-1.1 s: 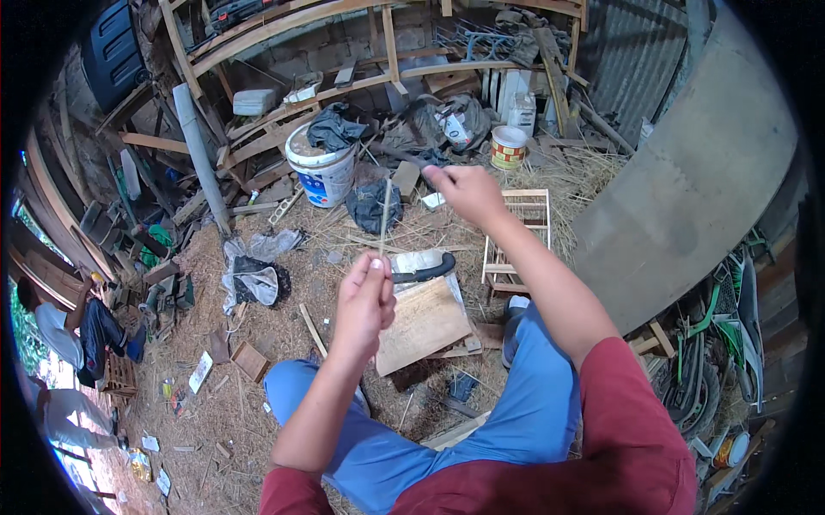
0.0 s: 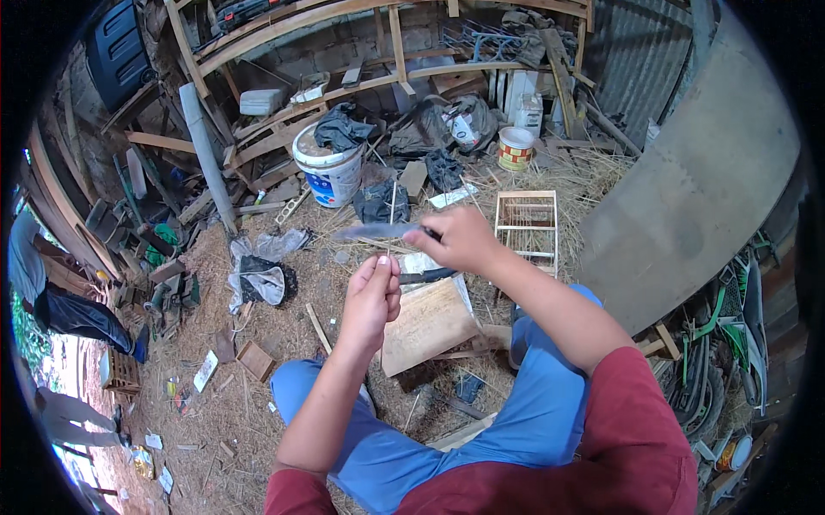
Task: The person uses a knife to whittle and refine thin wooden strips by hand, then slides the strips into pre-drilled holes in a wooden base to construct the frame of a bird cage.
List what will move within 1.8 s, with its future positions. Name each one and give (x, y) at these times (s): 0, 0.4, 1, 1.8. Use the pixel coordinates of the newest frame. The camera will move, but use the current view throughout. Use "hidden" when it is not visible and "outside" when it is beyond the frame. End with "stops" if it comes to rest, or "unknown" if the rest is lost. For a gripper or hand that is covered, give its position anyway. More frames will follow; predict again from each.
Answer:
knife with black handle: (384, 232) (376, 250) (377, 250) (385, 250)

